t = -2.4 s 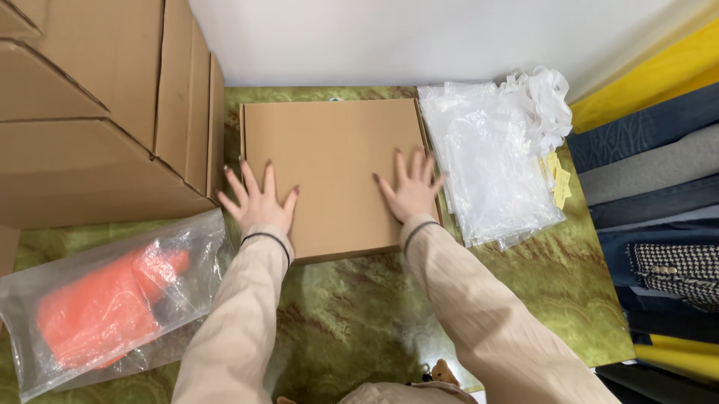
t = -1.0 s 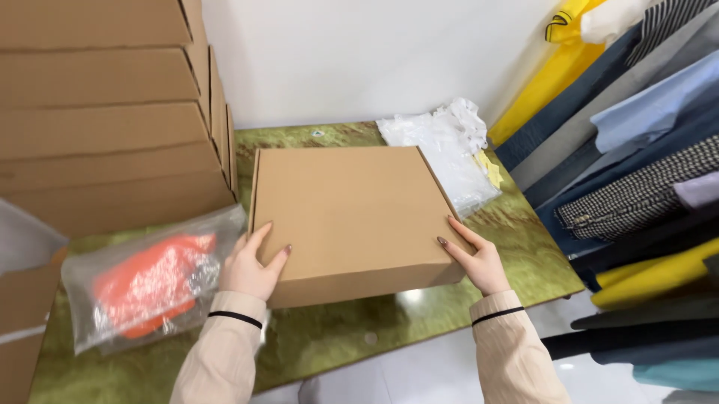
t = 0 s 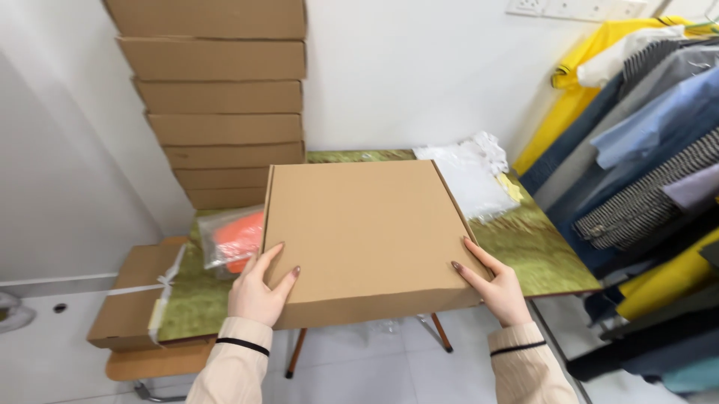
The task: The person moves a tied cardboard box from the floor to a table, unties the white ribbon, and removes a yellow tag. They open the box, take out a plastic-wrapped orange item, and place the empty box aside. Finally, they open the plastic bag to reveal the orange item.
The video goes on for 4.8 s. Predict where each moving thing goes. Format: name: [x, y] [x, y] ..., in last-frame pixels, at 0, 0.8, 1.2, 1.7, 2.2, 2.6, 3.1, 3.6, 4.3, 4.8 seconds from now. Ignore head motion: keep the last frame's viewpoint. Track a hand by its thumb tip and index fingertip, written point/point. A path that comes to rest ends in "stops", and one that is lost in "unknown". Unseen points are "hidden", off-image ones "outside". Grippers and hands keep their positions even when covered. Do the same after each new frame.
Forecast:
brown cardboard box: [368, 233] [244, 151] outside outside outside hidden hidden hidden hidden hidden
clear plastic bag: [234, 240] [234, 240] [234, 240] [234, 240] [234, 240] [234, 240] [257, 238] [325, 240] [396, 221] [407, 218]
folded orange cloth: [239, 240] [239, 240] [239, 240] [239, 240] [239, 240] [239, 240] [250, 239] [319, 240] [394, 220] [406, 213]
left hand: [296, 271]/[282, 246] [131, 221]/[105, 188] outside outside outside [106, 63]/[93, 60] [226, 247]/[214, 248] [313, 260]/[311, 262] [384, 233]/[366, 230] [403, 250]/[399, 254]
right hand: [453, 267]/[465, 239] [380, 193]/[388, 155] [272, 33]/[291, 1] outside outside [300, 75]/[312, 57] [294, 232]/[315, 231] [368, 234]/[374, 231] [420, 232]/[421, 238] [436, 207]/[434, 208]

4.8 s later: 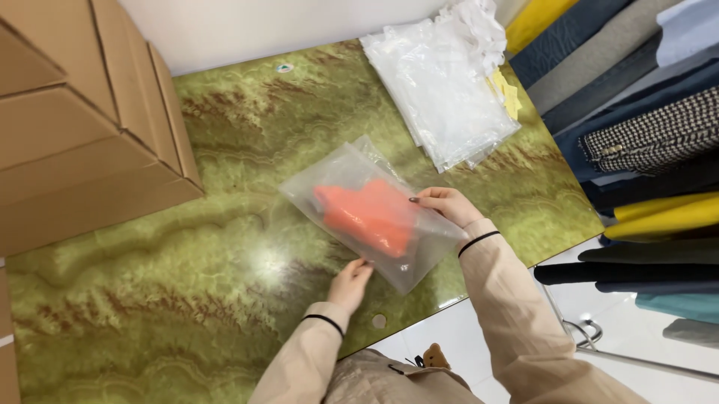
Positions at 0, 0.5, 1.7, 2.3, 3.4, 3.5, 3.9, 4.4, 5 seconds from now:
clear plastic bag: [371, 213] [323, 251] [327, 216] [326, 215] [319, 224] [319, 222] [316, 225] [309, 234] [342, 231]
folded orange cloth: [368, 214] [356, 200] [356, 200] [356, 200] [356, 200] [356, 200] [368, 183] [359, 191] [202, 290]
left hand: [371, 266]/[364, 261] [222, 286]/[261, 287] [271, 251]/[270, 258] [273, 249]/[272, 259] [318, 206]/[313, 215] [323, 210]/[333, 200] [350, 224]/[370, 186] [364, 227]/[389, 189] [237, 310]/[225, 259]
right hand: [418, 204]/[413, 201] [292, 301]/[287, 277] [274, 277]/[286, 274] [283, 270]/[285, 277] [254, 270]/[269, 278] [256, 270]/[270, 280] [414, 183]/[422, 180] [411, 200]/[416, 201] [428, 202]/[431, 203]

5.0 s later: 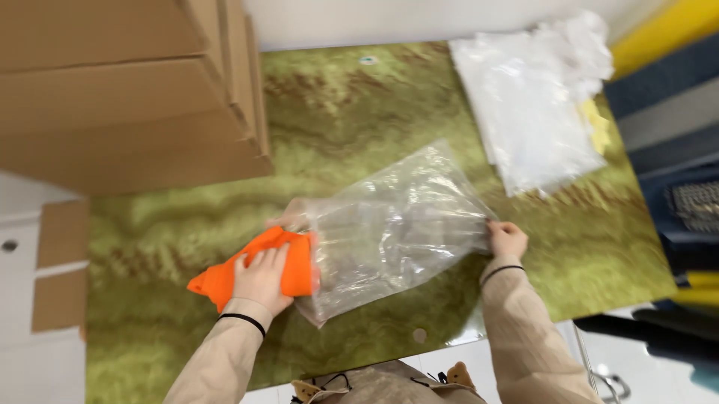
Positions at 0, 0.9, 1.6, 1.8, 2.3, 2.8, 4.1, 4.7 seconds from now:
clear plastic bag: [388, 233] [377, 237] [373, 233] [367, 232] [370, 237] [368, 238] [361, 249] [324, 256]
folded orange cloth: [258, 270] [195, 288] stops
left hand: [286, 297]/[284, 245] [353, 246]/[337, 214] [341, 252]/[330, 220] [340, 251]/[330, 218] [340, 252]/[330, 221] [340, 253]/[331, 221] [332, 279]/[316, 252] [304, 280]/[277, 250]
right hand: [489, 225]/[491, 227] [384, 248]/[399, 219] [503, 256]/[509, 255] [495, 269]/[489, 269] [503, 278]/[501, 285] [472, 278]/[482, 257] [408, 245]/[413, 246] [329, 273]/[334, 250]

